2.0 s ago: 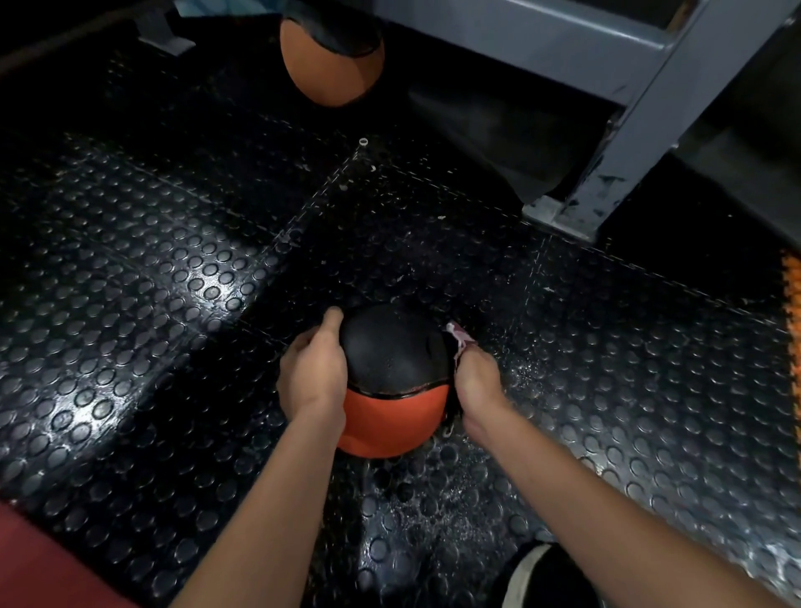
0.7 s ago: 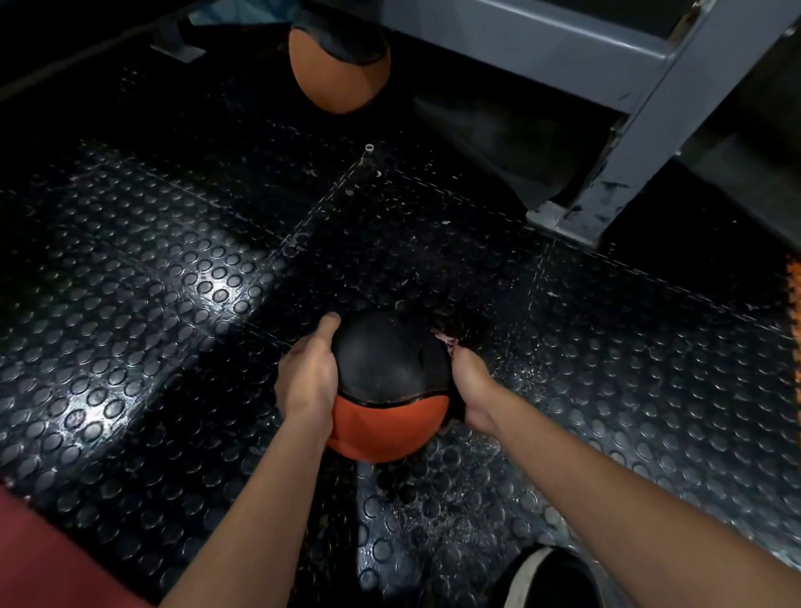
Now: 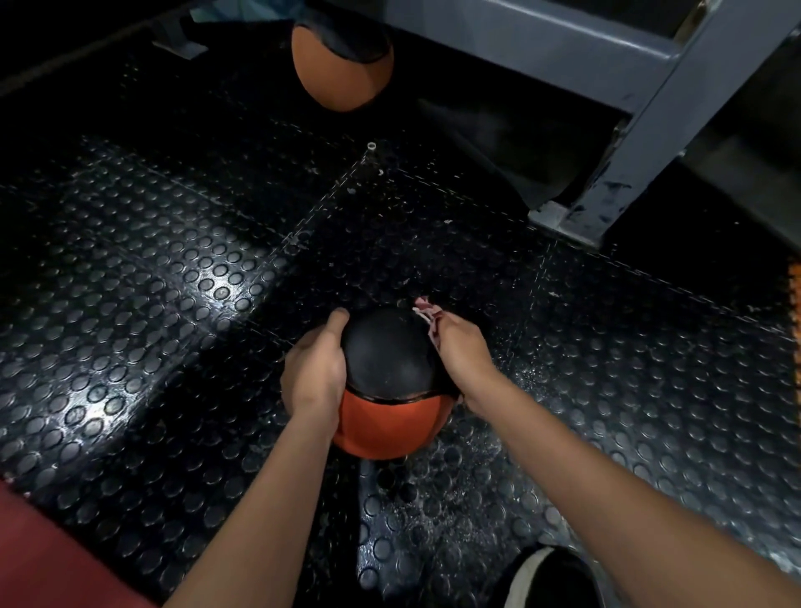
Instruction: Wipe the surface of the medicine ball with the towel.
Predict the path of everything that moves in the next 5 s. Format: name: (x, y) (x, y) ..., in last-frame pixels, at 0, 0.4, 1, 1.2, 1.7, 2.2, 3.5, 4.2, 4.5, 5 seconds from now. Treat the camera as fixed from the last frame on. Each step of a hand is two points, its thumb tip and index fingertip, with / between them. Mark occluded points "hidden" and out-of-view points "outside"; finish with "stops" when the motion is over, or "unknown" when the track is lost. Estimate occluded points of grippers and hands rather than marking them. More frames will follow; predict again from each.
patterned red and navy towel: (433, 328) (397, 343) (457, 368) (434, 344) (453, 389) (429, 337) (420, 333) (424, 334) (453, 352) (432, 336)
left hand: (339, 305)/(347, 329) (334, 304)/(345, 332) (337, 303)/(347, 329) (333, 305)/(345, 334) (329, 306)/(344, 337) (330, 307)/(344, 333) (326, 309)/(330, 330) (351, 307)/(345, 316) stops
right hand: (434, 311)/(411, 313) (395, 323)/(383, 308) (440, 343)/(421, 357) (442, 325)/(415, 329) (447, 360)/(420, 375) (440, 316)/(410, 314) (430, 304)/(404, 308) (435, 308)/(410, 313) (439, 325)/(422, 354) (437, 315)/(411, 322)

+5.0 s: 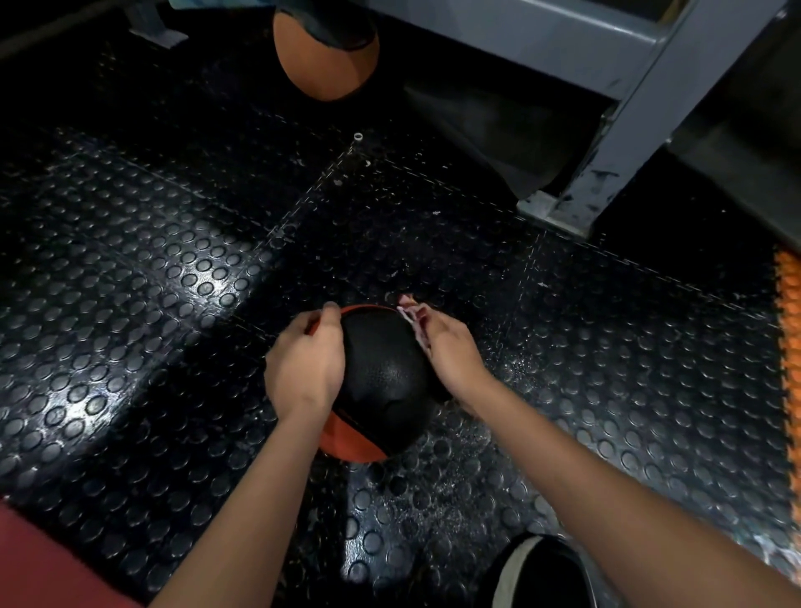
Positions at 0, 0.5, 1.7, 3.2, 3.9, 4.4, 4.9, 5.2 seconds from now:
black and orange medicine ball: (370, 384) (358, 385) (356, 384) (350, 380) (359, 380) stops
patterned red and navy towel: (419, 328) (395, 340) (418, 331) (415, 318) (417, 325) (396, 315) (416, 322) (440, 351)
left hand: (323, 297)/(325, 306) (312, 304)/(317, 310) (307, 303)/(317, 319) (295, 304)/(309, 323) (309, 297)/(319, 310) (319, 296)/(318, 305) stops
right hand: (424, 307)/(398, 315) (406, 307)/(381, 306) (418, 319)/(397, 334) (422, 299)/(399, 307) (414, 309)/(391, 320) (413, 296)/(387, 296) (418, 310)/(394, 308) (431, 328)/(413, 330)

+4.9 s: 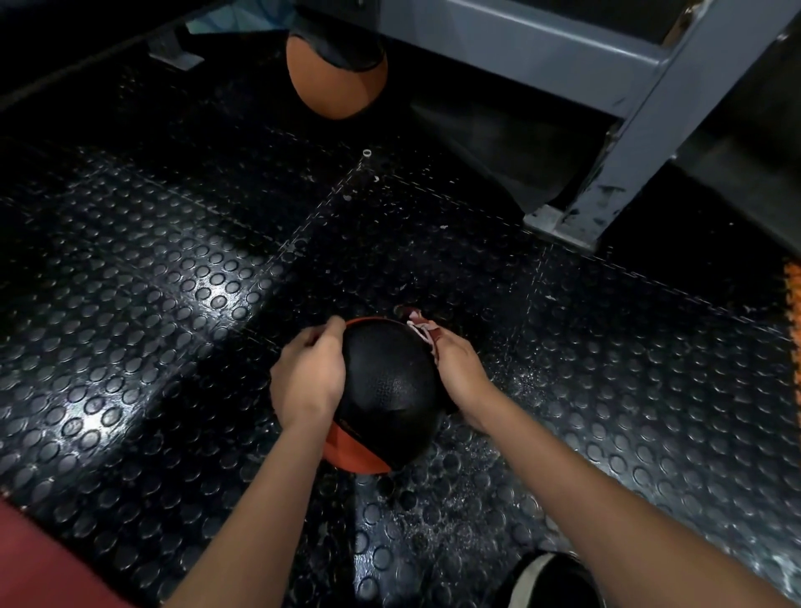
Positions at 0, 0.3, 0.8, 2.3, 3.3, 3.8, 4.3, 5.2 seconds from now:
patterned red and navy towel: (425, 336) (449, 365) (389, 335) (441, 368) (404, 324) (394, 321) (409, 324) (438, 352)
left hand: (330, 312)/(332, 319) (333, 312)/(334, 320) (323, 311)/(327, 326) (324, 312)/(329, 329) (319, 309)/(323, 329) (318, 307)/(322, 334) (319, 306)/(326, 329) (323, 307)/(328, 323)
right hand: (428, 324)/(404, 322) (441, 342)/(422, 344) (404, 320)/(383, 310) (436, 348)/(413, 354) (416, 307)/(386, 309) (405, 305)/(377, 303) (414, 310)/(390, 306) (427, 334)/(408, 341)

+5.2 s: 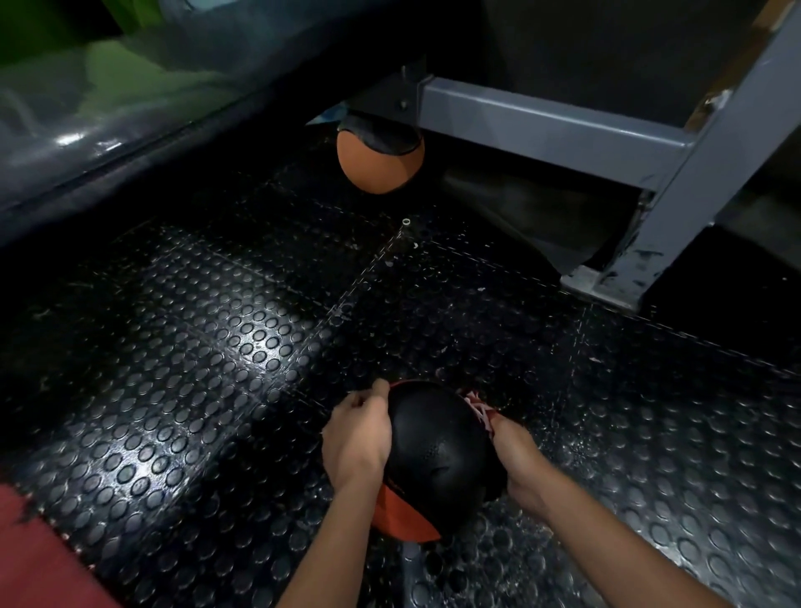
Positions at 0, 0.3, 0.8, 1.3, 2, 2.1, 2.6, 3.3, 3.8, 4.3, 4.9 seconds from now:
patterned red and navy towel: (484, 420) (450, 401) (469, 398) (451, 393) (466, 390) (450, 391) (481, 412) (470, 398) (493, 426) (531, 436) (552, 444)
left hand: (375, 378)/(379, 393) (375, 378)/(382, 396) (375, 378)/(370, 390) (374, 381)/(376, 393) (375, 376)/(364, 388) (376, 375)/(363, 387) (377, 376)/(379, 392) (379, 377)/(381, 391) (395, 375)/(391, 382) (394, 377)/(392, 387) (388, 376)/(390, 388)
right hand: (472, 401)/(453, 408) (464, 390)/(441, 387) (475, 389)/(452, 384) (465, 380)/(439, 375) (476, 376)/(449, 378) (462, 374)/(434, 375) (481, 400)/(458, 395) (477, 386)/(451, 384) (481, 408)/(463, 413) (544, 415)/(522, 427) (567, 409)/(544, 410)

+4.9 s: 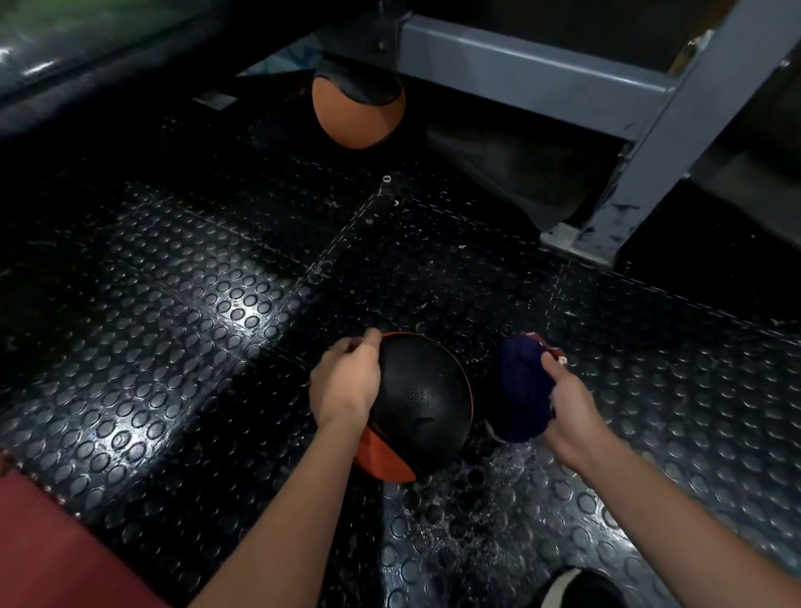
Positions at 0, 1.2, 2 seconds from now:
patterned red and navy towel: (523, 386) (541, 396) (536, 407)
left hand: (365, 325)/(368, 338) (369, 324)/(368, 338) (343, 331)/(331, 338)
right hand: (540, 355)/(518, 357) (461, 345)/(445, 344) (490, 368)/(477, 362)

